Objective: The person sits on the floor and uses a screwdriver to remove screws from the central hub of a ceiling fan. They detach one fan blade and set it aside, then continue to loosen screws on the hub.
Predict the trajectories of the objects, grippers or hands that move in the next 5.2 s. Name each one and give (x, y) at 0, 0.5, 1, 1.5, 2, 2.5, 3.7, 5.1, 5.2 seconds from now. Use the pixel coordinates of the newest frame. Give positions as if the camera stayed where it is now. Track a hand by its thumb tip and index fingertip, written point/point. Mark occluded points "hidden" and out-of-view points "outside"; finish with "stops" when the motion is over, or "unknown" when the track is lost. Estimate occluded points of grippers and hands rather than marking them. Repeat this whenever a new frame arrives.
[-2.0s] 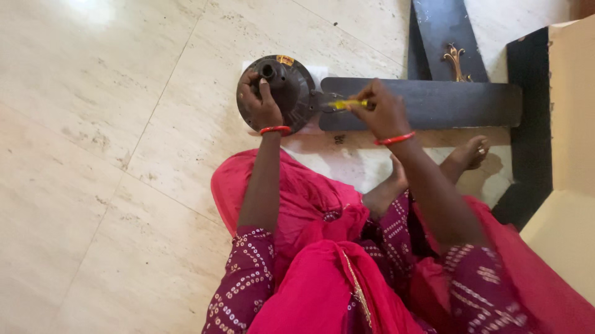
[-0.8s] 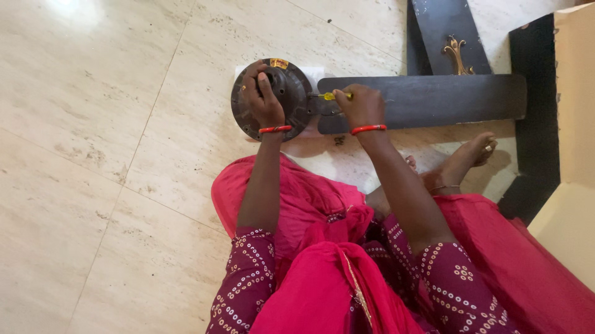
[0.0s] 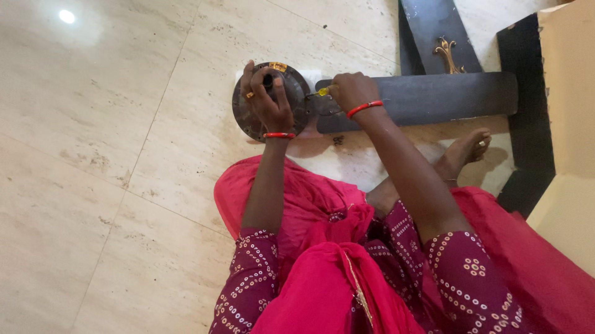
yellow-handled screwdriver: (324, 92) (331, 90) (327, 93) (322, 91) (319, 94) (315, 95) (311, 94) hidden hidden
left hand: (276, 80)/(266, 69) (267, 78)/(256, 67) (267, 78)/(261, 68) (269, 78)/(261, 67) (275, 80)/(267, 71) (275, 78)/(266, 68) (272, 81)/(275, 73) (262, 92)/(266, 85) (253, 91)/(255, 83)
right hand: (330, 90)/(334, 90) (337, 84)/(343, 91) (333, 88)/(341, 91) (325, 86)/(332, 87) (323, 88)/(334, 91) (319, 92)/(329, 91) (314, 91)/(326, 85) (317, 97)/(322, 89) (311, 97)/(325, 90)

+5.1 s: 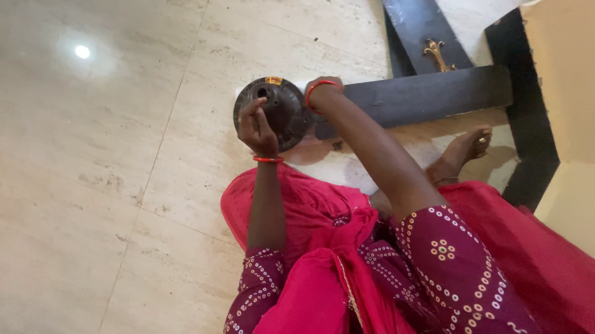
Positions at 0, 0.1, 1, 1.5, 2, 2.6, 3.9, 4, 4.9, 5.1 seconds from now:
yellow-handled screwdriver: hidden hidden (309, 108) (406, 123) (422, 143) (420, 145) (313, 98) (313, 102) hidden hidden
left hand: (257, 106)/(261, 98) (249, 106)/(250, 97) (260, 102)/(264, 97) (346, 146)/(334, 142) (342, 144)/(333, 147) (342, 144)/(331, 147) (311, 122)/(305, 124) (305, 122)/(305, 119) (307, 117)/(307, 114) (308, 118)/(307, 114)
right hand: (314, 106)/(318, 97) (308, 105)/(321, 98) (313, 108)/(318, 105) (392, 129)/(400, 124) (421, 129)/(429, 125) (424, 128)/(429, 119) (327, 100)/(324, 100) (326, 98)/(326, 99) (309, 104)/(311, 97) (316, 114)/(317, 104)

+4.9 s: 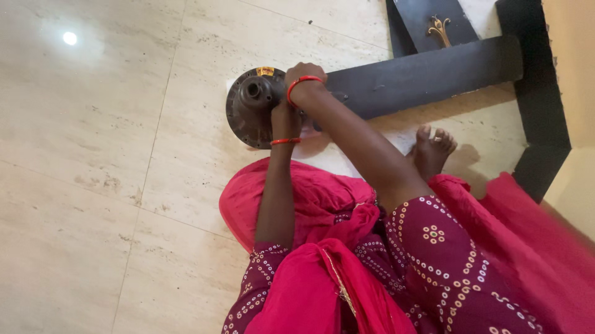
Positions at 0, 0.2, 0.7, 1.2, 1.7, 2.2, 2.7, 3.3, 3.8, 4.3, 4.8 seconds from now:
left hand: (297, 102)/(297, 98) (298, 103)/(297, 99) (305, 104)/(303, 91) (302, 100)/(305, 92) (304, 96)/(306, 83) (240, 97)/(234, 86) (248, 93)/(243, 83) (251, 92)/(246, 82) (251, 93)/(247, 83) (248, 95)/(246, 85) (245, 97)/(246, 87)
right hand: (296, 88)/(299, 81) (304, 97)/(304, 87) (305, 106)/(310, 105) (308, 103)/(318, 97) (304, 89)/(323, 93) (312, 84)/(322, 83) (312, 90)/(322, 86) (311, 91)/(321, 86) (304, 91)/(315, 88) (296, 92)/(300, 93) (309, 89)/(312, 89)

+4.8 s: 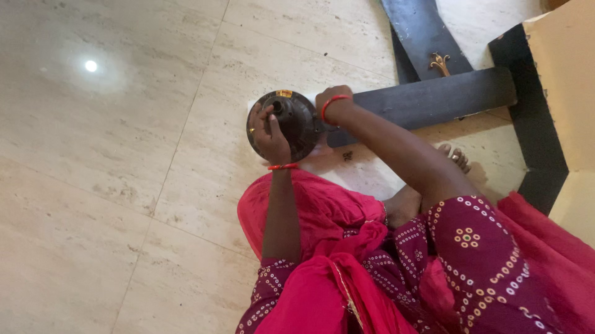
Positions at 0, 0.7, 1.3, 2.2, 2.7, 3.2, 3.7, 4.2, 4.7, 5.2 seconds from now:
yellow-handled screwdriver: hidden hidden (323, 109) (331, 113) (324, 114) (323, 115) (324, 115) (324, 115) (325, 115) (341, 120)
right hand: (327, 111)/(330, 111) (331, 119)/(333, 116) (331, 114)/(335, 113) (338, 110)/(336, 112) (336, 109)/(337, 110) (333, 112)/(337, 105) (321, 116)/(326, 117) (327, 113)/(334, 116) (336, 106)/(337, 108) (355, 121)/(361, 116)

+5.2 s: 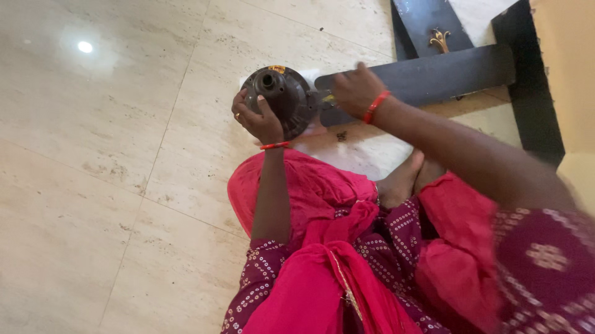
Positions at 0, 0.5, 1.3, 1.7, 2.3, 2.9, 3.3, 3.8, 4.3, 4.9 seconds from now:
yellow-handled screwdriver: (328, 97) (432, 197) (339, 134) (344, 133) (338, 135) (352, 139) (351, 137) (313, 79) (314, 80) (305, 64)
left hand: (260, 97)/(247, 91) (360, 161)/(354, 158) (380, 196)/(374, 186) (400, 190)/(391, 186) (396, 178)/(394, 170) (215, 49)/(227, 45) (205, 54)/(217, 50) (218, 43)/(232, 41) (229, 44)/(241, 44) (289, 52)/(288, 31)
right hand: (342, 99)/(349, 93) (439, 186)/(441, 180) (350, 127)/(354, 128) (352, 147)/(354, 143) (349, 143)/(352, 138) (358, 143)/(366, 143) (353, 141)/(344, 135) (318, 85)/(311, 72) (321, 83)/(313, 74) (304, 68)/(307, 52)

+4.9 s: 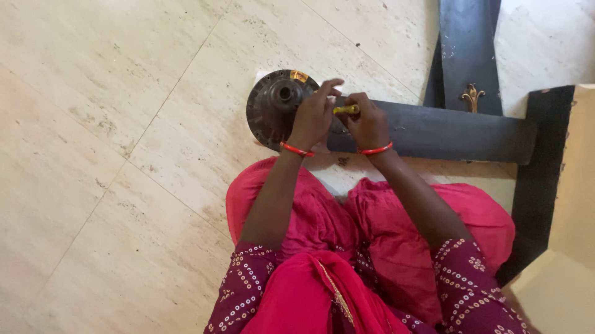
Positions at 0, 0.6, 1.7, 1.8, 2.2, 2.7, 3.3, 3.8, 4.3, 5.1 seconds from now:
yellow-handled screwdriver: (342, 110) (337, 100) (332, 106) stops
left hand: (333, 98)/(341, 79) (330, 100)/(340, 78) (337, 110)/(342, 81) (336, 109)/(341, 81) (340, 111)/(342, 80) (338, 113)/(345, 82) stops
right hand: (339, 113)/(349, 100) (340, 107)/(342, 94) (339, 105)/(342, 96) (340, 104)/(341, 94) (336, 106)/(339, 96) (334, 110)/(338, 101) (339, 107)/(338, 95) (338, 110)/(334, 97) stops

